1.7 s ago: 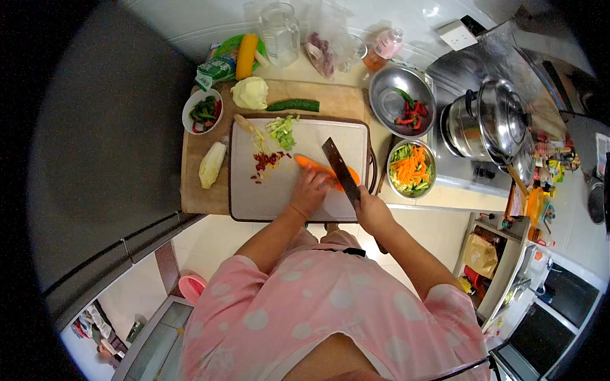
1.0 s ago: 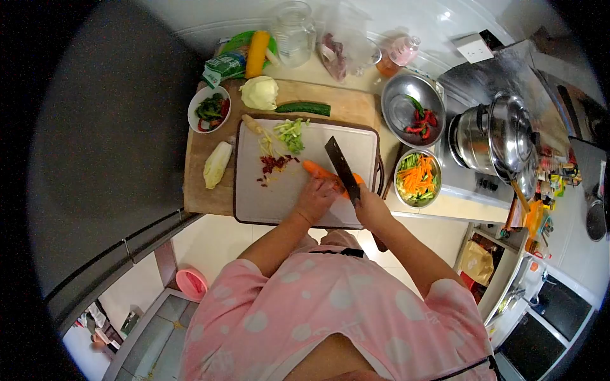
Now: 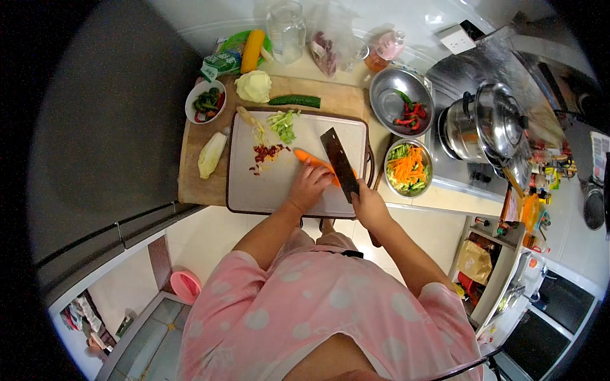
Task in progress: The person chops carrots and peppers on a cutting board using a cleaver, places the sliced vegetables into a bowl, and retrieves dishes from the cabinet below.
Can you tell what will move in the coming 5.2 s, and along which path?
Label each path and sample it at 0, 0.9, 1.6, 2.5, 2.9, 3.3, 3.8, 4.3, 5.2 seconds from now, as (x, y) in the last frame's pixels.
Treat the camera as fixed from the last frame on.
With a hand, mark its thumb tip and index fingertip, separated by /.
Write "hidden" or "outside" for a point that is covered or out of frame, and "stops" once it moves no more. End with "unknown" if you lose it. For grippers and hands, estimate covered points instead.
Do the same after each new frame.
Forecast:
cleaver with wooden handle: (342, 169) (336, 162) (330, 159) (336, 160) (327, 163) (351, 166) (372, 175) (357, 169) (356, 164)
large tapered carrot: (315, 163) (314, 165) (311, 161) (267, 154) (228, 146) (219, 160) stops
bunch of carrot slices: (355, 174) (355, 174) (355, 174) (355, 174) (355, 174) (355, 174) (345, 174) stops
left hand: (325, 183)/(330, 177) (321, 187)/(325, 181) (324, 185)/(329, 178) (265, 169)/(258, 153) (225, 164)/(220, 148) (245, 156)/(241, 143) (333, 185)/(342, 176) (335, 184)/(342, 177) (341, 187)/(347, 178)
right hand: (353, 194)/(358, 185) (348, 185)/(349, 179) (339, 184)/(342, 170) (341, 182)/(342, 172) (332, 187)/(335, 175) (351, 187)/(354, 179) (377, 199)/(382, 193) (366, 194)/(370, 189) (367, 190)/(370, 185)

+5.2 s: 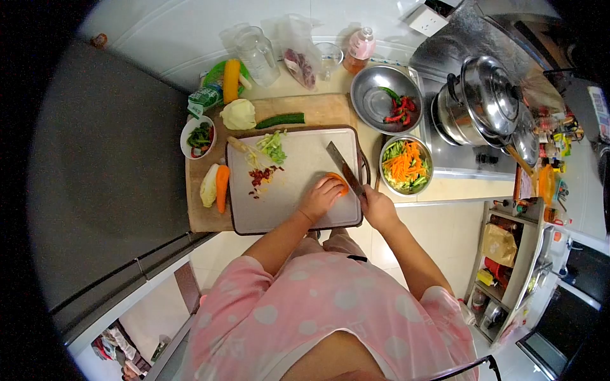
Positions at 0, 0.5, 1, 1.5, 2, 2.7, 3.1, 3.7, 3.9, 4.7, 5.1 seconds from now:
cleaver with wooden handle: (347, 172) (341, 175) (342, 170) (339, 172) (339, 167) (335, 170) (339, 172) (333, 170) (336, 166) (332, 170) (337, 169)
right hand: (362, 197)/(365, 191) (363, 200)/(361, 194) (358, 192)/(359, 187) (359, 197)/(359, 192) (356, 191)/(358, 186) (350, 193)/(352, 187) (358, 194)/(358, 190) (349, 192)/(350, 187) (353, 190)/(354, 182) (349, 192)/(349, 186) (355, 192)/(356, 187)

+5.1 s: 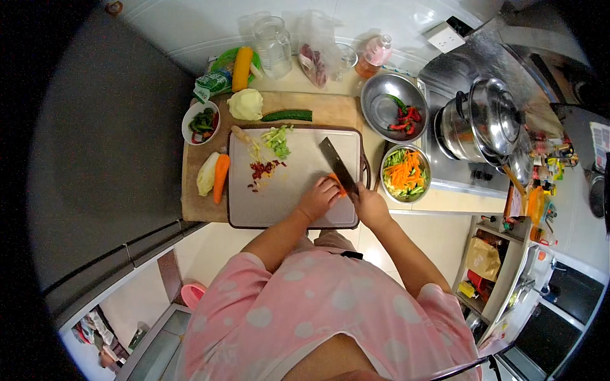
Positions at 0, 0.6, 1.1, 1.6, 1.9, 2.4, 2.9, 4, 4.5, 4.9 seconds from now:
left hand: (339, 199)/(339, 192) (338, 197)/(338, 190) (327, 193)/(333, 188) stops

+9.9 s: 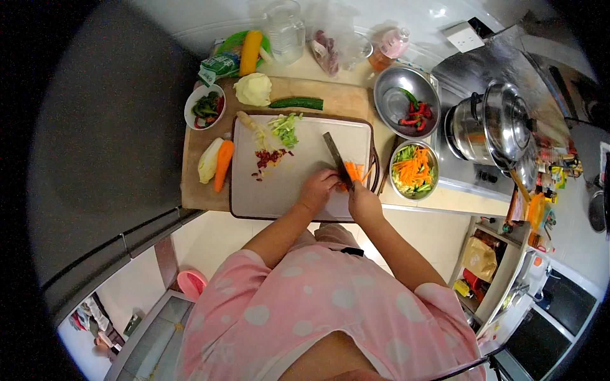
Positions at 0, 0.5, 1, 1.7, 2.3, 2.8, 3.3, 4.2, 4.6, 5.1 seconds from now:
cleaver with wooden handle: (339, 164) (348, 175) (344, 168) (343, 163) (344, 164) (343, 165) (343, 172) (344, 173) (339, 170) (341, 174)
right hand: (351, 192)/(355, 186) (359, 201)/(364, 193) (352, 195)/(357, 190) (350, 190)/(356, 182) (352, 189)/(359, 181) (354, 190)/(358, 183) (356, 201)/(358, 198) (356, 202)/(359, 198) (351, 197)/(352, 193) (354, 201)/(356, 198)

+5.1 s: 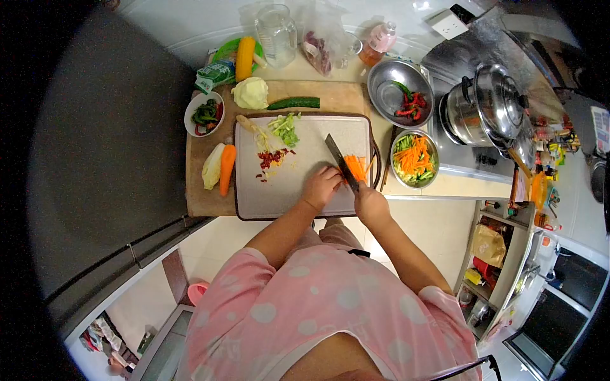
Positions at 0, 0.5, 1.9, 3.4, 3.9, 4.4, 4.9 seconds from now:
cleaver with wooden handle: (344, 167) (343, 161) (344, 162) (357, 161) (429, 155) (431, 196) (436, 193)
left hand: (338, 185)/(340, 180) (338, 186)/(340, 179) (332, 181)/(335, 175) (329, 177)/(329, 175) (355, 148)/(354, 143) (442, 184)/(449, 158) (437, 163)/(438, 143)
right hand: (359, 192)/(361, 190) (359, 187)/(360, 182) (358, 189)/(361, 183) (361, 185)/(364, 178) (434, 182)/(436, 174) (445, 196)/(450, 189) (447, 203)/(454, 194)

